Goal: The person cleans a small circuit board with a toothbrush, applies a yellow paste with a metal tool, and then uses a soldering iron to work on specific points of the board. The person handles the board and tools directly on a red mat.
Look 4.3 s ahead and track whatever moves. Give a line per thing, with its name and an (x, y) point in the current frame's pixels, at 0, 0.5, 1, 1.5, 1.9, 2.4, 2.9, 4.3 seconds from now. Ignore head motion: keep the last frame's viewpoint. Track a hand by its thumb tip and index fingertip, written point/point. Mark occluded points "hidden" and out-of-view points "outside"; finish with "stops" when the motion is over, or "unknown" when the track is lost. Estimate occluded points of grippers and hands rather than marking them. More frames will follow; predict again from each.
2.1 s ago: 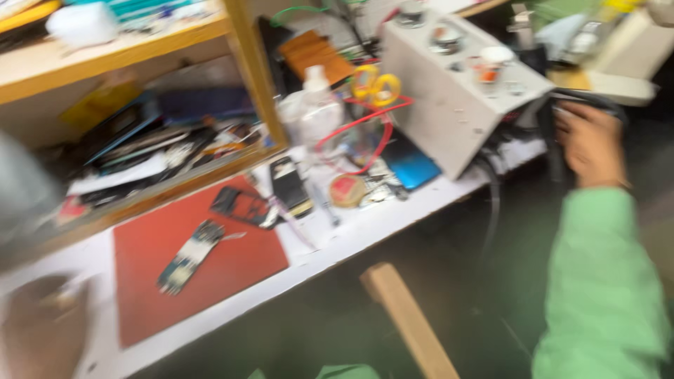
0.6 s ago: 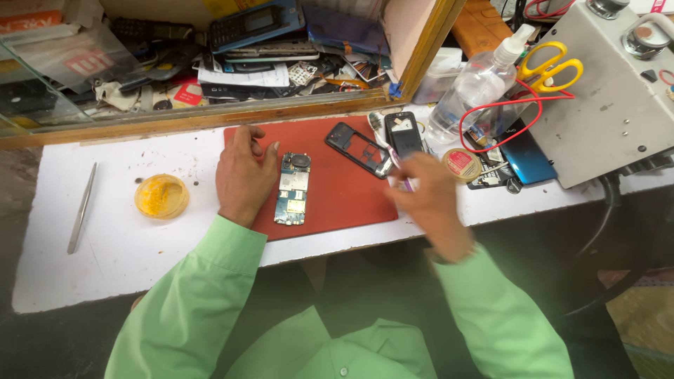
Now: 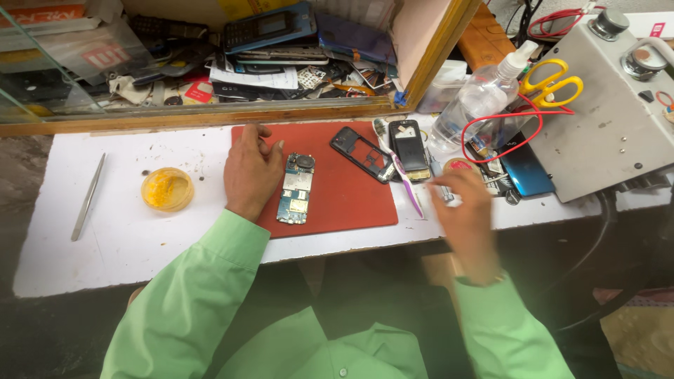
small phone circuit board: (296, 188) (296, 188) (296, 188) (296, 188) (297, 184) (297, 184) (309, 176) (300, 172)
purple and white toothbrush: (401, 173) (401, 173) (401, 173) (401, 173) (401, 173) (366, 124) (589, 59) (489, 202)
black phone housing frame: (362, 154) (354, 146) (355, 145) (385, 102) (407, 131) (417, 140) stops
left hand: (281, 145)/(266, 138) (281, 143)/(267, 135) (282, 141)/(266, 134) (291, 145)/(272, 135) (318, 184)/(297, 151) (315, 173)/(293, 143) (311, 156)/(298, 136) (311, 146)/(303, 119)
right hand: (428, 189)/(432, 181) (355, 157)/(363, 158) (347, 159)/(357, 155) (383, 112)/(385, 114) (389, 130)/(400, 126) (354, 115)/(361, 104) (567, 49)/(573, 25) (526, 152)/(510, 165)

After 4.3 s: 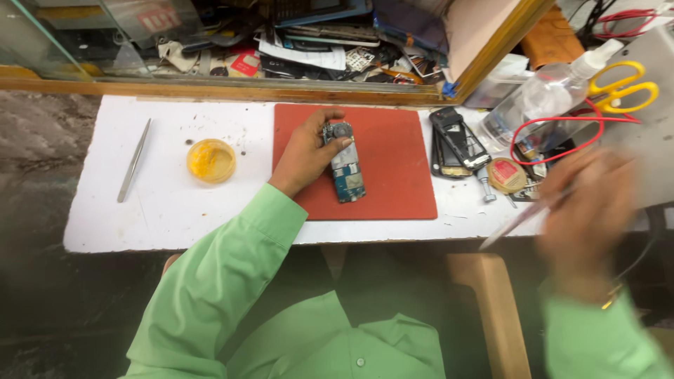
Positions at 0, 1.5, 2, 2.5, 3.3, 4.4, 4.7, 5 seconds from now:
small phone circuit board: (344, 162) (327, 178) stops
purple and white toothbrush: (532, 211) (394, 200) (395, 201) (403, 200) (399, 192) (390, 209) (390, 203) (382, 181)
left hand: (352, 136)/(347, 108) (375, 219)/(365, 186) (373, 218)/(363, 184) (375, 219)/(363, 187) (376, 219)/(365, 185) stops
right hand: (583, 164)/(563, 175) (417, 223)/(405, 200) (415, 227)/(402, 202) (429, 223)/(409, 199) (433, 210)/(411, 188) (400, 236)/(394, 213) (406, 227)/(393, 205) (399, 200)/(389, 183)

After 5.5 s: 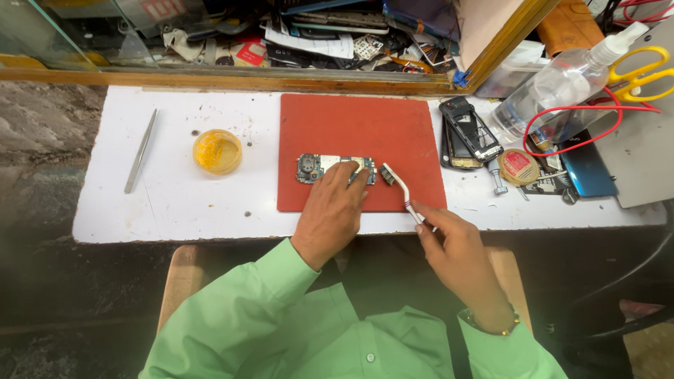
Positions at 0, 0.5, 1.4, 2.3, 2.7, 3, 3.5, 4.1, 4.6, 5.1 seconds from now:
purple and white toothbrush: (406, 200) (393, 205) (375, 187) (375, 185) (417, 201) (403, 205) (386, 200) (399, 216) (414, 197) (409, 184)
left hand: (365, 194)/(367, 170) (352, 180)/(361, 145) (360, 181)/(351, 153) (358, 182)/(356, 155) (347, 190)/(373, 176) (345, 185)/(361, 170) (344, 185)/(361, 173) (345, 186)/(361, 174) (353, 184)/(356, 151) (355, 187)/(355, 145)
right hand: (419, 228)/(413, 200) (402, 232)/(395, 205) (380, 225)/(379, 196) (379, 209)/(375, 187) (421, 231)/(420, 206) (408, 237)/(407, 211) (394, 232)/(389, 207) (411, 247)/(404, 222) (416, 227)/(417, 202) (410, 203)/(409, 178)

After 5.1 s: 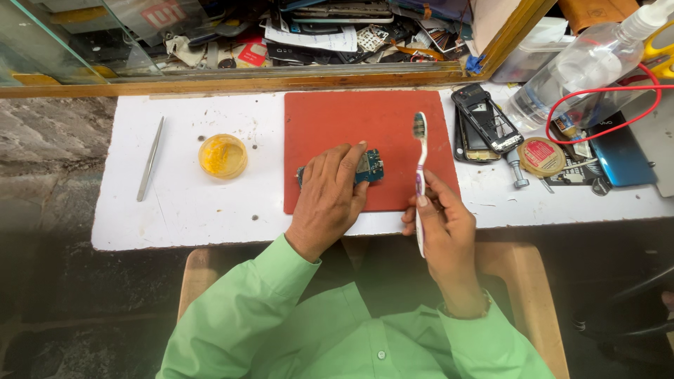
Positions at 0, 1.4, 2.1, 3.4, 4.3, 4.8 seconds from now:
small phone circuit board: (342, 169) (346, 171) (348, 169) (347, 169) (347, 163) (367, 168)
purple and white toothbrush: (420, 179) (426, 161) (414, 158) (433, 151) (415, 106) (418, 114)
left hand: (363, 185)/(360, 142) (371, 183)/(371, 169) (360, 174)/(356, 142) (359, 172)/(353, 138) (349, 165)/(350, 142) (358, 168)/(345, 159)
right hand: (421, 199)/(420, 172) (392, 181)/(404, 168) (385, 179)/(398, 170) (394, 166)/(409, 149) (412, 116)/(421, 94) (378, 198)/(376, 155)

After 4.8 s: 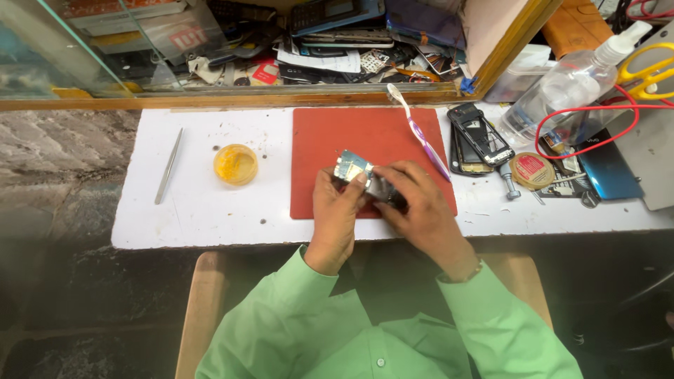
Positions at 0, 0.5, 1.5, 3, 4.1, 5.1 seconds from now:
round tub of yellow paste: (236, 164) (236, 164) (239, 164) (243, 165) (275, 169) (296, 178)
left hand: (360, 179)/(348, 171) (316, 181)/(313, 175) (265, 180)/(201, 147) (265, 182)/(222, 154) (295, 192)/(262, 147) (307, 198)/(290, 152)
right hand: (379, 207)/(376, 166) (392, 208)/(377, 182) (476, 224)/(480, 212) outside (537, 234)/(542, 232) (329, 174)/(325, 170)

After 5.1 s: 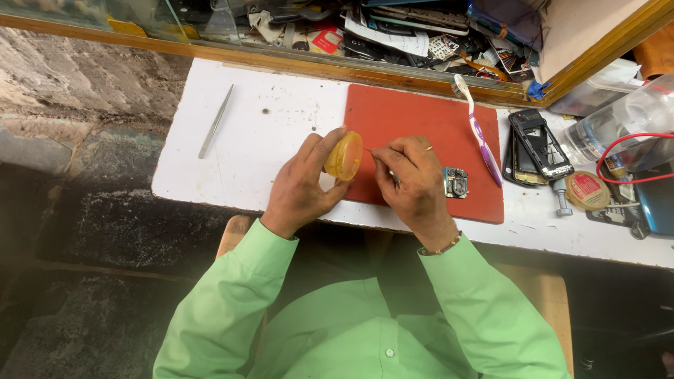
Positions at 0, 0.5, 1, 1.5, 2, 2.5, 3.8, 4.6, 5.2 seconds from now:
small phone circuit board: (443, 181) (443, 181) (443, 181) (443, 181) (443, 181) (443, 181) (427, 178) stops
round tub of yellow paste: (343, 155) (344, 154) (341, 153) (345, 158) (322, 140) (285, 135) stops
small thin metal tool: (372, 153) (374, 158) (386, 161) (370, 152) (392, 158) (425, 184) (395, 180) stops
left hand: (347, 178)/(343, 127) (348, 178)/(341, 125) (351, 178)/(338, 123) (350, 181)/(345, 128) (340, 162)/(310, 113) (310, 154)/(268, 118) (376, 196)/(383, 175) stops
right hand: (376, 157)/(375, 152) (384, 162)/(383, 154) (396, 167)/(395, 159) (376, 156)/(375, 149) (404, 166)/(403, 157) (429, 190)/(432, 184) (407, 187)/(406, 179) stops

